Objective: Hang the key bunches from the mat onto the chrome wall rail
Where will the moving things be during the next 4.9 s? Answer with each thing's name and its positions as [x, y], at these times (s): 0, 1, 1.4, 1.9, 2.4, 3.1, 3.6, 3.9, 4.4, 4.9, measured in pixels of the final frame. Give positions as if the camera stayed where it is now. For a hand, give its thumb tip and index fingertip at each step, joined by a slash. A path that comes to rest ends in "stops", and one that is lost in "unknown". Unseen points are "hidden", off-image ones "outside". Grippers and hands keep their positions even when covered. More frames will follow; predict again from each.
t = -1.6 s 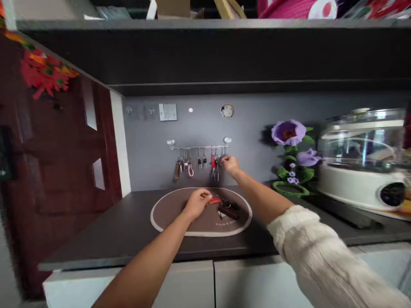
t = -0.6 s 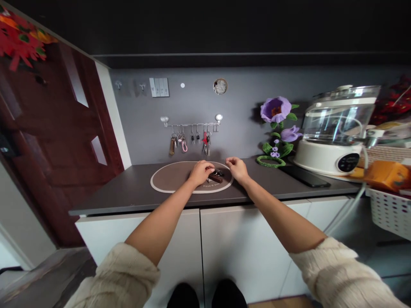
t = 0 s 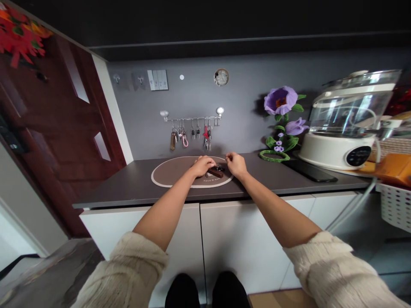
key bunch with black fob and dark brown strap: [217, 170] [213, 165] [212, 162] [212, 163] [211, 161] [212, 162] [215, 161] [219, 154] [221, 137] [217, 135]
left hand: [213, 164]/[216, 166] [210, 153]/[211, 155] [211, 150]/[212, 153] [212, 151]/[213, 154] [206, 147]/[207, 150] [212, 149]/[212, 152] [207, 147]/[207, 151] [207, 149]/[207, 153] [202, 150]/[203, 154] [200, 151]/[201, 154]
right hand: [227, 158]/[225, 156] [223, 157]/[220, 155] [218, 157]/[215, 154] [217, 159]/[212, 156] [222, 156]/[215, 155] [215, 155]/[214, 156] [219, 150]/[219, 154] [224, 139]/[225, 141] [224, 124]/[223, 124] [219, 123]/[218, 124]

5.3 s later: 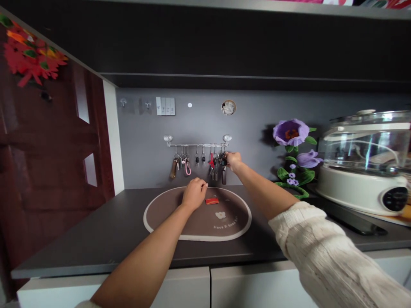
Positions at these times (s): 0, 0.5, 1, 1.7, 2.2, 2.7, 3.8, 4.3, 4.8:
key with flat red tag: [212, 201] [212, 201] [212, 201] [212, 201] [210, 199] [210, 197] [231, 174] [230, 159] [229, 161]
left hand: [206, 184]/[207, 188] [206, 184]/[206, 188] [207, 185]/[207, 188] [206, 191]/[207, 193] [206, 193]/[207, 194] [205, 191]/[207, 192] [208, 189]/[210, 192] stops
right hand: [224, 152]/[224, 154] [224, 156]/[223, 157] [227, 162]/[226, 161] [216, 194]/[216, 196] [215, 195]/[214, 197] [215, 192]/[214, 193] [231, 167]/[232, 168] [230, 154]/[230, 154] [229, 156]/[229, 155]

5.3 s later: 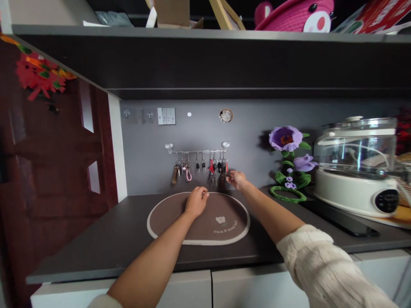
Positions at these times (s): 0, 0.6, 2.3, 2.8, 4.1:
key bunch with black fob and dark brown strap: [220, 173] [220, 173] [220, 167] [220, 165] [223, 203]
key bunch with tan leather strap: [175, 174] [175, 174] [180, 169] [180, 167] [169, 214]
key bunch with pink loop: [188, 173] [188, 173] [188, 173] [190, 173] [176, 212]
key bunch with red fob: [211, 169] [211, 169] [211, 166] [213, 165] [211, 207]
bunch of silver and black keys: [215, 169] [215, 169] [215, 166] [217, 165] [212, 198]
left hand: [207, 194]/[208, 192] [202, 201]/[186, 172] [191, 170]/[179, 165] [188, 166]/[179, 164] [187, 200]/[181, 202]
right hand: [229, 171]/[230, 171] [210, 198]/[222, 174] [209, 168]/[228, 161] [214, 166]/[226, 159] [210, 193]/[212, 188]

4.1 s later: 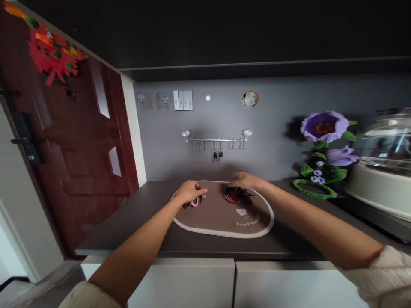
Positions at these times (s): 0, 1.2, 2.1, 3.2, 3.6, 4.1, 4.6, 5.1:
small silver keys on a ring: hidden hidden hidden hidden hidden [185, 189] [190, 182] [197, 179]
small black-headed key: [215, 156] [210, 176] hidden hidden hidden hidden hidden hidden
small black-headed key: [220, 155] [213, 174] hidden hidden hidden hidden hidden hidden
left hand: [206, 190]/[200, 192] [191, 180]/[191, 181] [192, 157]/[193, 179] [189, 176]/[188, 175] [185, 186]/[185, 187] [188, 189]/[184, 192] [188, 182]/[188, 186] [196, 180]/[195, 183]
right hand: [229, 185]/[230, 179] [210, 177]/[212, 177] [242, 157]/[242, 181] [205, 177]/[204, 173] [204, 181]/[200, 179] [204, 183]/[199, 181] [202, 184]/[198, 181] [198, 184]/[198, 177]

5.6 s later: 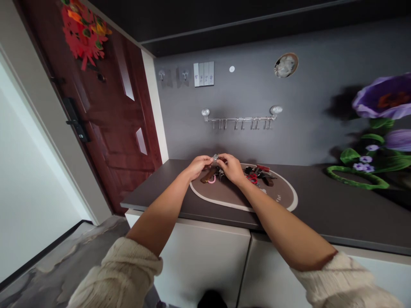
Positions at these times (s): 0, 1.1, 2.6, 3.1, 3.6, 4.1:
small silver keys on a ring: [215, 159] [218, 158] [213, 135] stops
left hand: [214, 160]/[214, 163] [215, 160]/[216, 164] [208, 156]/[209, 160] [213, 161]/[214, 163] [213, 165]/[217, 165] [217, 171]/[219, 171]
right hand: [218, 160]/[216, 158] [223, 154]/[221, 156] [217, 130]/[215, 132] [223, 136]/[219, 136] [229, 159]/[226, 159] [229, 162]/[225, 162]

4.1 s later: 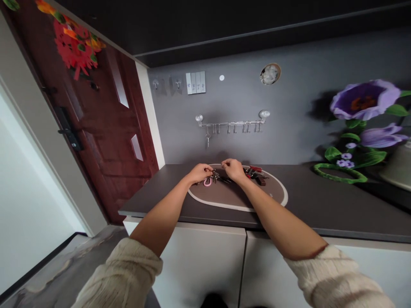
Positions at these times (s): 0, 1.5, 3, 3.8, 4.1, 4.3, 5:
key bunch with tan leather strap: [207, 176] [209, 163] [214, 166] [212, 152] [212, 143] stops
left hand: [213, 173]/[214, 173] [207, 158]/[209, 156] [213, 160]/[215, 163] [206, 157]/[207, 162] stops
right hand: [224, 165]/[220, 165] [214, 160]/[211, 160] [216, 158]/[215, 156] [214, 139]/[215, 143] [215, 132]/[215, 135] stops

